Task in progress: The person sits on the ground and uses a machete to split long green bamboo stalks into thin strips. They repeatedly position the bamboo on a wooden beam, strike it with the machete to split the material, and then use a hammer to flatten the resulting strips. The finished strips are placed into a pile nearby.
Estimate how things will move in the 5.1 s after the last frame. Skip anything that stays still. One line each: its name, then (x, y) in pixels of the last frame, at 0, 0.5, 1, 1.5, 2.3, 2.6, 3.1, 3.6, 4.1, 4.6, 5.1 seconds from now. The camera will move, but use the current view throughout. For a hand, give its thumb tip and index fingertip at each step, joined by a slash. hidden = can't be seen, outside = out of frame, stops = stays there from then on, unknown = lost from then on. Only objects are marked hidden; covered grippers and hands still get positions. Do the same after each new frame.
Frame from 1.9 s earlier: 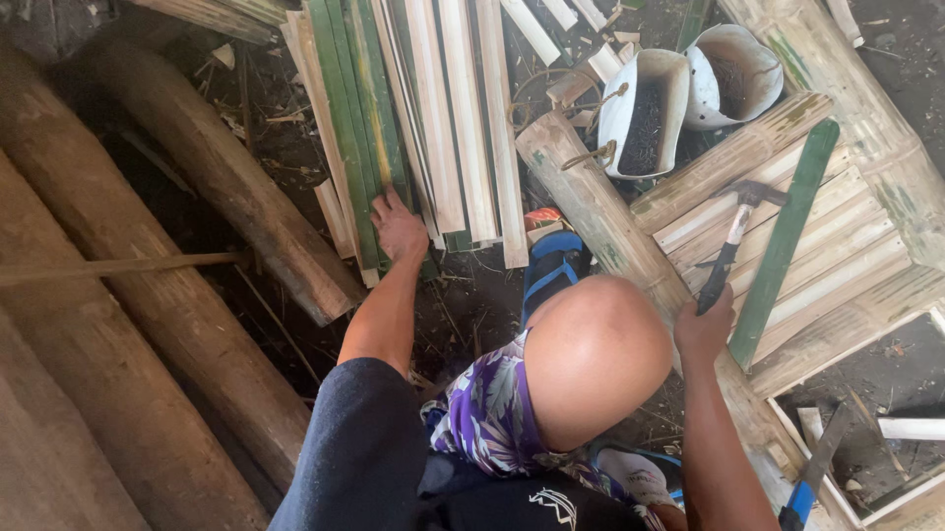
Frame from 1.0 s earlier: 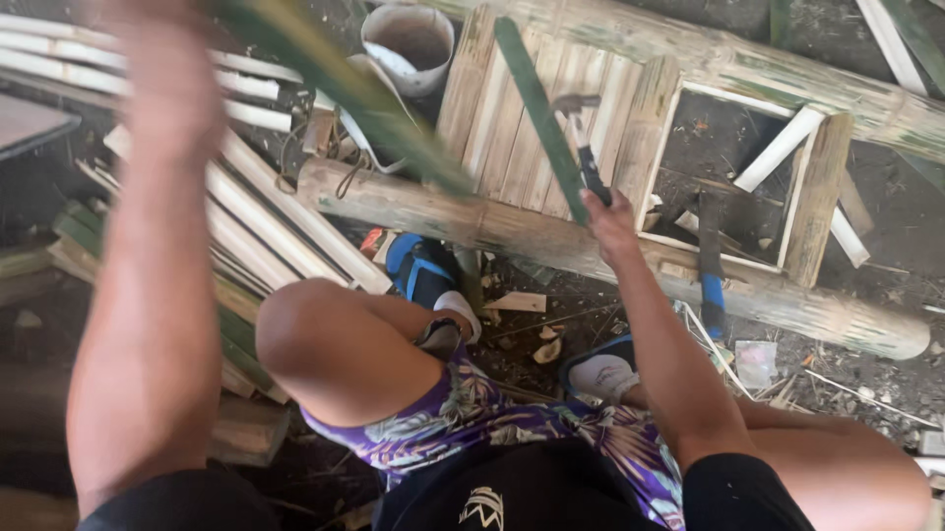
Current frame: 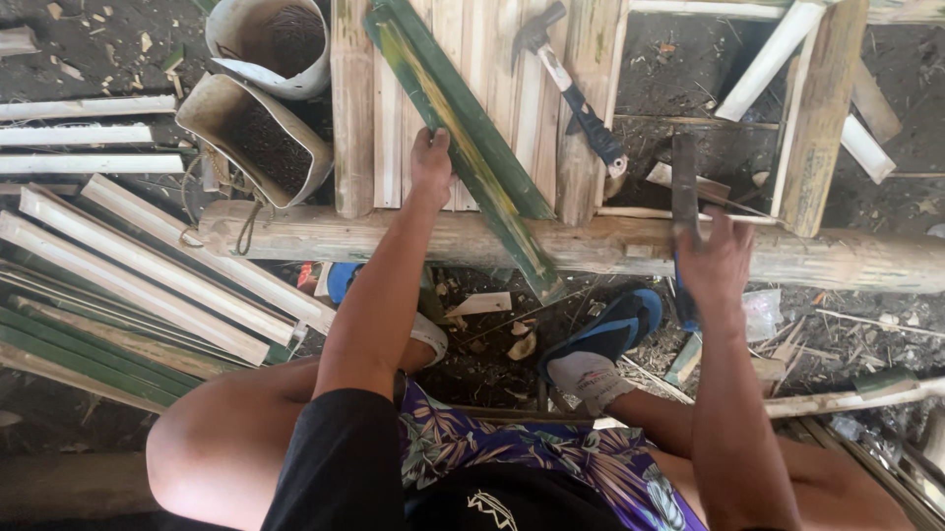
machete with blue handle: (685, 214) (765, 248) (761, 263) (771, 281) (775, 273) (698, 251) (700, 246) (697, 248) (683, 242) (689, 217) (550, 231)
green bamboo strip with yellow streak: (464, 155) (487, 221) (500, 205) (518, 212) (520, 202) (515, 212) (508, 220) (507, 217) (503, 229) (521, 185) (468, 198)
left hand: (444, 132)/(440, 128) (598, 242)/(614, 218) (619, 267)/(621, 263) (640, 268)/(639, 261) (637, 276)/(636, 269) (644, 277)/(637, 274) (640, 277)/(634, 274) (629, 272)/(625, 267) (632, 267)/(626, 268) (523, 147)/(512, 128) (429, 159)/(428, 150)
right hand: (674, 228)/(703, 205) (729, 325)/(733, 318) (738, 361)/(771, 356) (748, 365)/(771, 354) (762, 375)/(778, 363) (701, 335)/(722, 332) (705, 331)/(729, 321) (704, 332)/(726, 332) (694, 323)/(714, 323) (657, 299)/(664, 303) (548, 307)/(560, 299)

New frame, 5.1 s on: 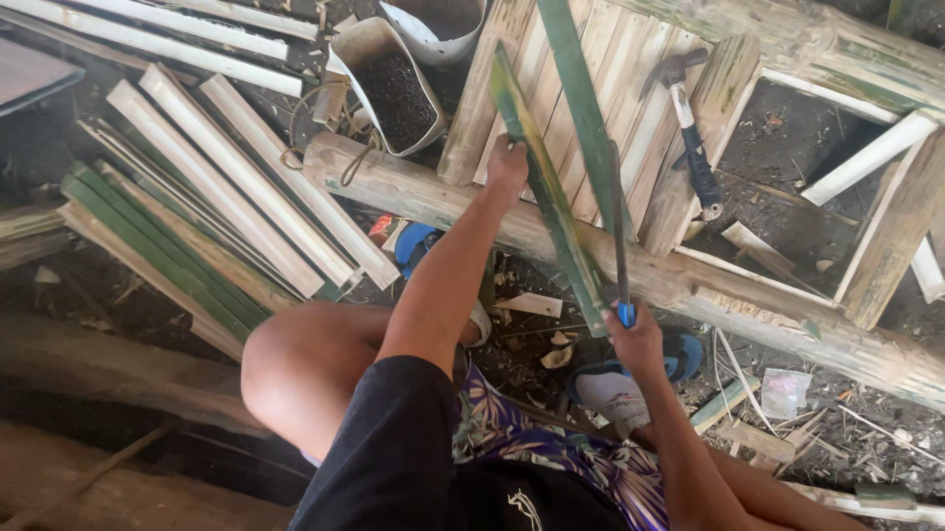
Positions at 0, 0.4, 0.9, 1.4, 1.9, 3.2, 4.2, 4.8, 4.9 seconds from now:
machete with blue handle: (619, 243) (641, 219) (661, 219) (653, 220) (641, 223) (672, 280) (838, 315) (890, 370) outside
green bamboo strip with yellow streak: (549, 192) (560, 166) (570, 173) (568, 178) (564, 183) (564, 189) (587, 198) (695, 383) (695, 383)
left hand: (524, 145)/(524, 138) (538, 115)/(531, 111) (548, 176)/(584, 158) (543, 174)/(576, 153) (540, 174)/(569, 158) (541, 183)/(577, 157) (572, 218)/(603, 186) (695, 395)/(681, 372) (696, 396)/(682, 373)
right hand: (606, 311)/(618, 307) (608, 298)/(620, 296) (618, 293)/(628, 291) (614, 290)/(622, 289) (610, 292)/(617, 292) (705, 305)/(713, 302) (824, 399)/(861, 392) (801, 423)/(838, 422) (843, 444)/(882, 444)

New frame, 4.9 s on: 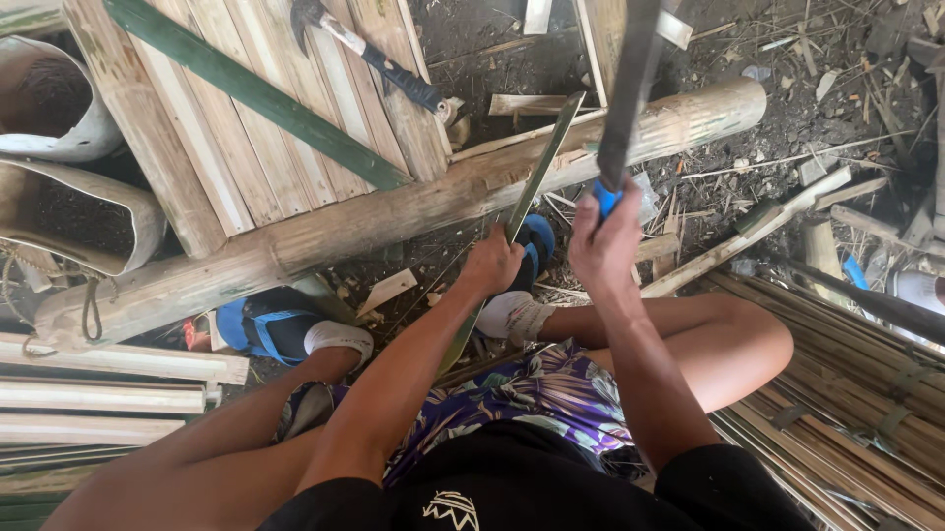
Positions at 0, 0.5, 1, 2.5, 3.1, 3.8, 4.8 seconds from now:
machete with blue handle: (623, 111) (561, 144) (547, 166) (540, 141) (534, 138) (495, 130) (495, 130)
green bamboo strip with yellow streak: (511, 233) (516, 226) (515, 226) (516, 222) (483, 245) (215, 138) (224, 127)
left hand: (515, 243)/(500, 232) (513, 248)/(498, 228) (514, 246)/(496, 233) (514, 246)/(494, 223) (507, 238)/(480, 209) (245, 167)/(282, 149) (203, 151)/(221, 126)
right hand: (590, 203)/(611, 182) (556, 211)/(566, 213) (554, 212)/(571, 201) (549, 208)/(568, 199) (541, 210)/(564, 197) (375, 188)/(375, 166) (325, 167)/(321, 152)

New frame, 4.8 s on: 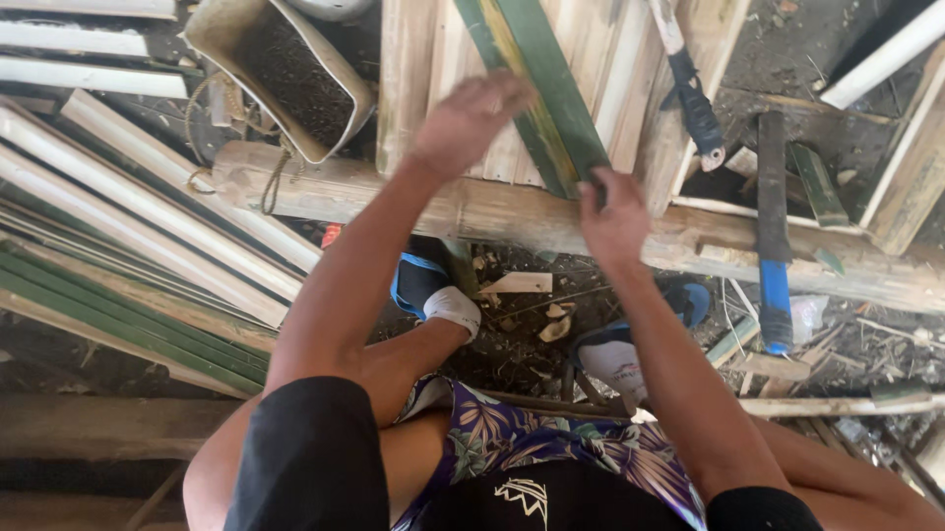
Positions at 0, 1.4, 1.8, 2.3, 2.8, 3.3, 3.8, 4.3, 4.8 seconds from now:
claw hammer with black grip: (682, 71) (655, 284) (651, 277) (619, 242) (626, 242) (626, 244) (613, 234) (636, 234) (613, 256)
left hand: (484, 103)/(520, 89) (473, 112)/(485, 112) (566, 199)/(566, 194) (569, 200)/(568, 195) (571, 199)/(569, 197) (535, 178)/(567, 158) (525, 169)/(565, 155) (539, 166)/(565, 155) (544, 165)/(567, 154)
right hand: (590, 183)/(600, 168) (649, 314)/(657, 318) (653, 307)/(666, 284) (624, 281)/(639, 227) (623, 275)/(641, 220) (628, 276)/(645, 225) (617, 267)/(632, 214) (629, 273)/(648, 231) (609, 282)/(615, 236)

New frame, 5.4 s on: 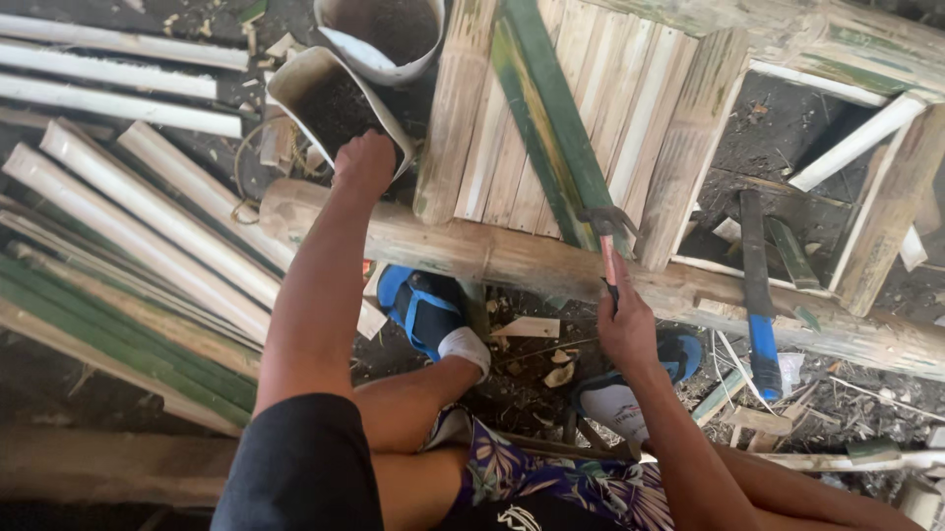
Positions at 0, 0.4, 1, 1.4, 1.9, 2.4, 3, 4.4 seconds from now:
claw hammer with black grip: (611, 273) (577, 140) (548, 99) (555, 99) (565, 59) (547, 55) (551, 61) (559, 85)
green bamboo strip with yellow streak: (537, 140) (537, 140) (537, 140) (537, 103) (537, 109) (532, 99) (534, 100) (547, 129)
left hand: (375, 158)/(378, 157) (384, 151)/(387, 153) (430, 61)/(433, 57) (508, 6)/outside (512, 15)/(505, 3) (508, 13)/(502, 2) (524, 45)/outside (360, 196)/(360, 176)
right hand: (604, 292)/(619, 248) (572, 160)/(589, 103) (545, 120)/(557, 66) (551, 121)/(562, 68) (551, 74)/(570, 8) (547, 80)/(568, 19) (546, 86)/(566, 27) (554, 151)/(554, 106)

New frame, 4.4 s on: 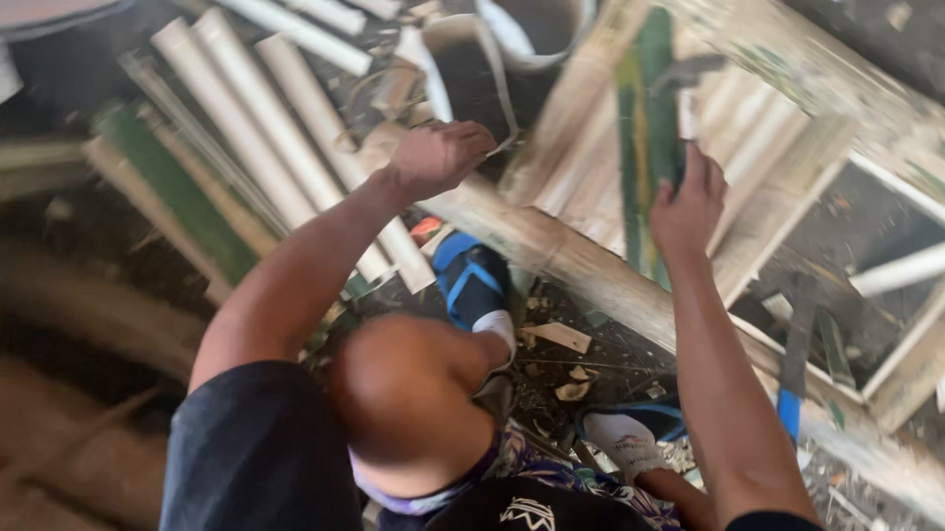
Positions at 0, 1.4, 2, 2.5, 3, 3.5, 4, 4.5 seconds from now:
claw hammer with black grip: (688, 133) (717, 171) stops
machete with blue handle: (796, 361) (796, 361) (796, 361) (796, 361) (796, 361) (792, 379) (827, 427) (843, 436)
green bamboo strip with pale edge: (180, 199) (213, 252) (207, 244) (624, 107) (698, 254) (710, 266) (808, 378) (816, 377)
left hand: (478, 160)/(486, 143) (290, 332)/(263, 312) (306, 273)/(266, 254) (567, 46)/(556, 30) (652, 193)/(649, 181) (688, 233)/(681, 196) (759, 368)/(784, 367) (765, 376)/(786, 366)
right hand: (665, 189)/(686, 148) (586, 344)/(586, 326) (611, 341)/(609, 322) (693, 349)/(768, 324) (672, 359)/(676, 350) (773, 416)/(822, 411) (790, 485)/(793, 493) (816, 501)/(841, 503)

